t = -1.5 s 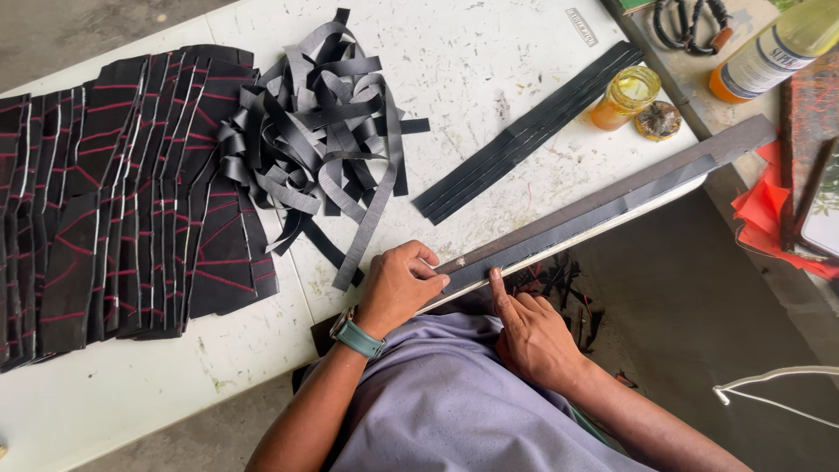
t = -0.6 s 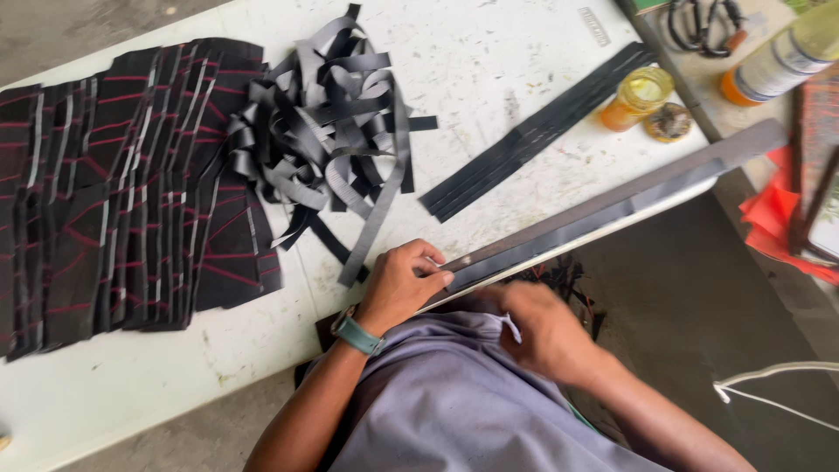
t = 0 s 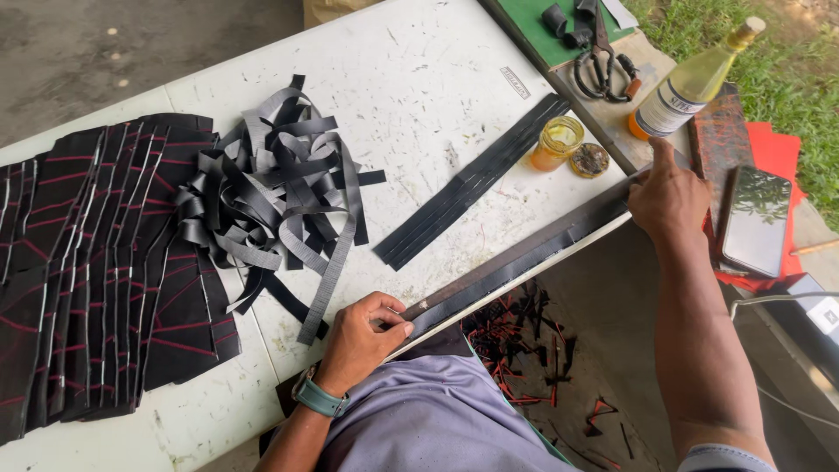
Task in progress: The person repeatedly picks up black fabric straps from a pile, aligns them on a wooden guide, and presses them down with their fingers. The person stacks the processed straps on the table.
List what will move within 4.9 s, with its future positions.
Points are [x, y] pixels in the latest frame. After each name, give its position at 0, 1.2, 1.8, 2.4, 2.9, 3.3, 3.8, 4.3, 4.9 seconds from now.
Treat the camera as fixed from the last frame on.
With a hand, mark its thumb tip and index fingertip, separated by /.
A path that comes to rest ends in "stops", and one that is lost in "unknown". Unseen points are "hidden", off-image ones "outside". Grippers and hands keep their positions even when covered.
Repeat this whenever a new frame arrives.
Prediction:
black fabric strap: [505, 271] [489, 188] [457, 164] [453, 167] [467, 159] stops
black fabric strap: hidden hidden hidden hidden hidden [335, 174] [352, 197] [370, 214] [327, 128]
left hand: [409, 326]/[401, 311] [369, 300]/[360, 294] [372, 239]/[360, 231] [371, 235]/[359, 226] [362, 213]/[346, 206] [343, 181]/[336, 185] [351, 194]/[348, 189] [368, 200]/[363, 192] [267, 128]/[272, 101]
right hand: [638, 186]/[655, 141] [659, 73]/[724, 5] [549, 76]/[551, 35] [534, 92]/[527, 55] [565, 46]/[572, 12] [513, 146]/[527, 96] [378, 243]/[404, 153] [374, 248]/[420, 150] [459, 251]/[473, 173]

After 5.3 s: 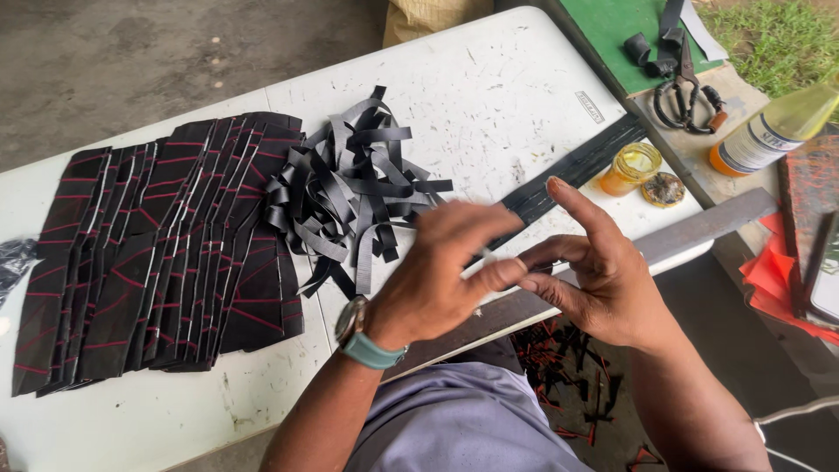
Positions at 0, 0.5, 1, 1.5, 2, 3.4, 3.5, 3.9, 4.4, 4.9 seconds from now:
black fabric strap: [505, 260] [580, 259] [564, 286] [564, 288] [551, 290] stops
left hand: [506, 258]/[502, 230] [486, 313]/[488, 303] [461, 328]/[451, 323] [461, 327]/[448, 322] [455, 330]/[437, 327] [453, 338]/[441, 332] [454, 339]/[442, 334] [452, 335]/[442, 330] [447, 333]/[437, 324] [445, 335]/[435, 325]
right hand: [531, 288]/[561, 183] [694, 203]/[738, 146] [693, 233]/[728, 200] [691, 239]/[731, 198] [642, 274]/[657, 236] [619, 200]/[621, 169] [618, 207]/[620, 174] [670, 204]/[657, 176] [690, 299]/[707, 238] [690, 292]/[707, 236]

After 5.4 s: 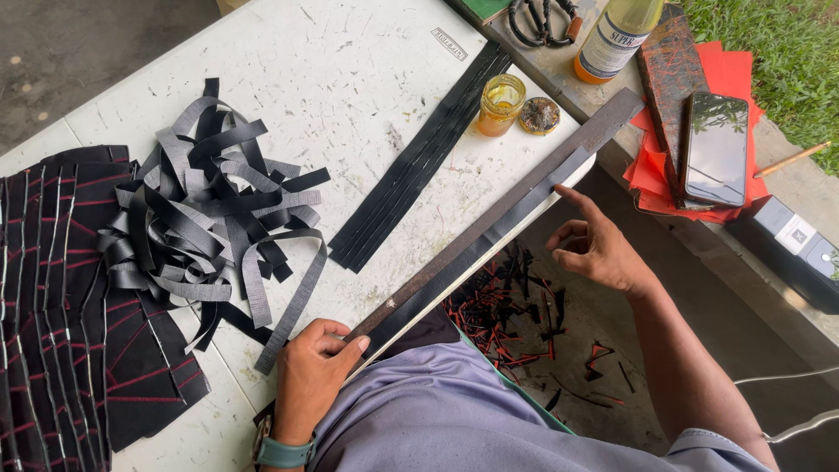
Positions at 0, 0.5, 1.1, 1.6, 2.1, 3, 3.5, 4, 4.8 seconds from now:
black fabric strap: [463, 258] [459, 267] [455, 269] [451, 271] [439, 280] [448, 270] stops
right hand: [559, 258]/[557, 188] [530, 297]/[514, 227] [497, 334]/[487, 247] [477, 337]/[466, 268] [521, 123]/[514, 101] [458, 384]/[445, 294] [444, 373]/[412, 315] [412, 382]/[375, 353] [417, 379]/[387, 342]

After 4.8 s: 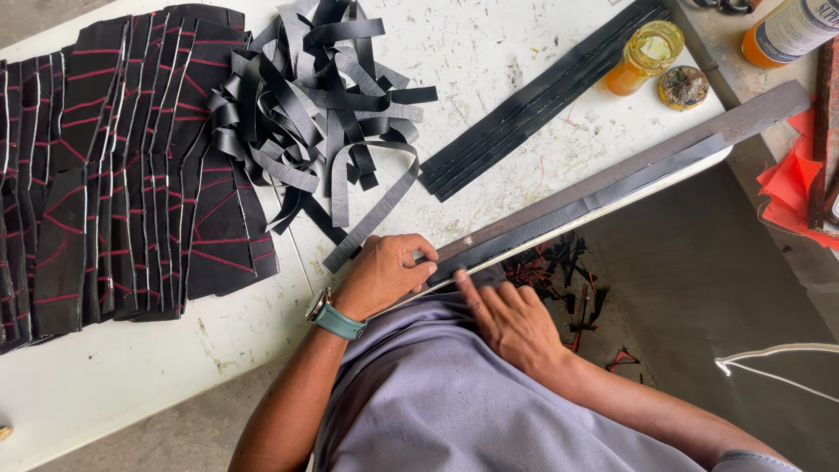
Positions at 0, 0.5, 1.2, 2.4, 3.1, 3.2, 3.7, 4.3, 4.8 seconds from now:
black fabric strap: [547, 223] [540, 219] [565, 208] [538, 76] [520, 92] [522, 91] [555, 64] stops
black fabric strap: [361, 144] [361, 144] [361, 144] [361, 144] [366, 153] [367, 155] [371, 162] [339, 111] [377, 149]
left hand: [435, 269]/[434, 260] [431, 267]/[430, 261] [442, 267]/[438, 262] [424, 148]/[418, 123] [417, 142]/[418, 123] [417, 141]/[418, 122] [406, 142]/[383, 144] [352, 119]/[349, 108] [246, 134]/[248, 116]
right hand: [480, 314]/[464, 270] [532, 295]/[512, 247] [734, 125]/[765, 70] outside outside outside outside [413, 202]/[423, 106] [636, 154]/[667, 78]

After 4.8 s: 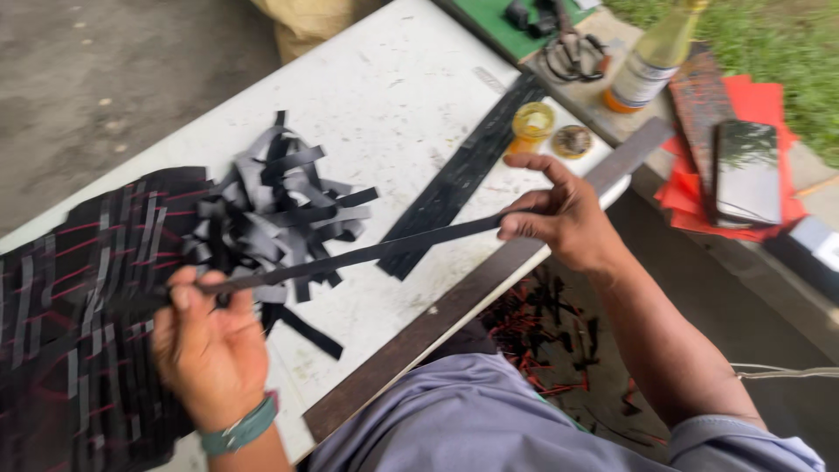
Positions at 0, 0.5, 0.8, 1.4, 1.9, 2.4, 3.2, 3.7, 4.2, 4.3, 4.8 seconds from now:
black fabric strap: [321, 265] [490, 261] [503, 261] [502, 264] [496, 271] [495, 269] [499, 268] [500, 270] [503, 266] stops
left hand: [191, 293]/[192, 278] [387, 343]/[385, 337] [410, 335]/[399, 334] [411, 331]/[399, 330] [413, 337]/[401, 338] [415, 340]/[401, 342] [420, 336]/[403, 333] stops
right hand: [509, 225]/[513, 166] [608, 173]/[627, 134] [608, 182]/[628, 142] [608, 184]/[623, 139] [546, 227]/[598, 158] [544, 228]/[595, 158] [523, 174]/[518, 139] [536, 163]/[523, 135] [648, 208]/[648, 147] [647, 219]/[649, 148] [623, 232]/[626, 173]

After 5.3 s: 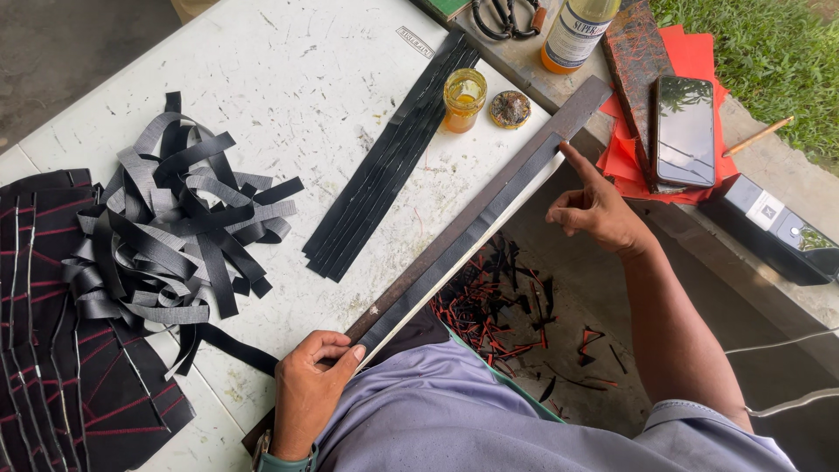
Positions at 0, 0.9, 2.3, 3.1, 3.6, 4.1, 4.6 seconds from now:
black fabric strap: [452, 253] [448, 257] [440, 265] [436, 267] [436, 267] [434, 271] [446, 259]
left hand: [359, 347]/[348, 341] [357, 347]/[344, 343] [357, 345]/[370, 327] [353, 349]/[367, 328] [352, 351]/[365, 331] [347, 348]/[362, 331] [357, 345]/[369, 327]
right hand: [556, 215]/[563, 146] [500, 302]/[480, 224] [482, 107]/[473, 91] [446, 366]/[430, 284] [413, 373]/[379, 341] [402, 385]/[361, 372] [568, 231]/[558, 176]

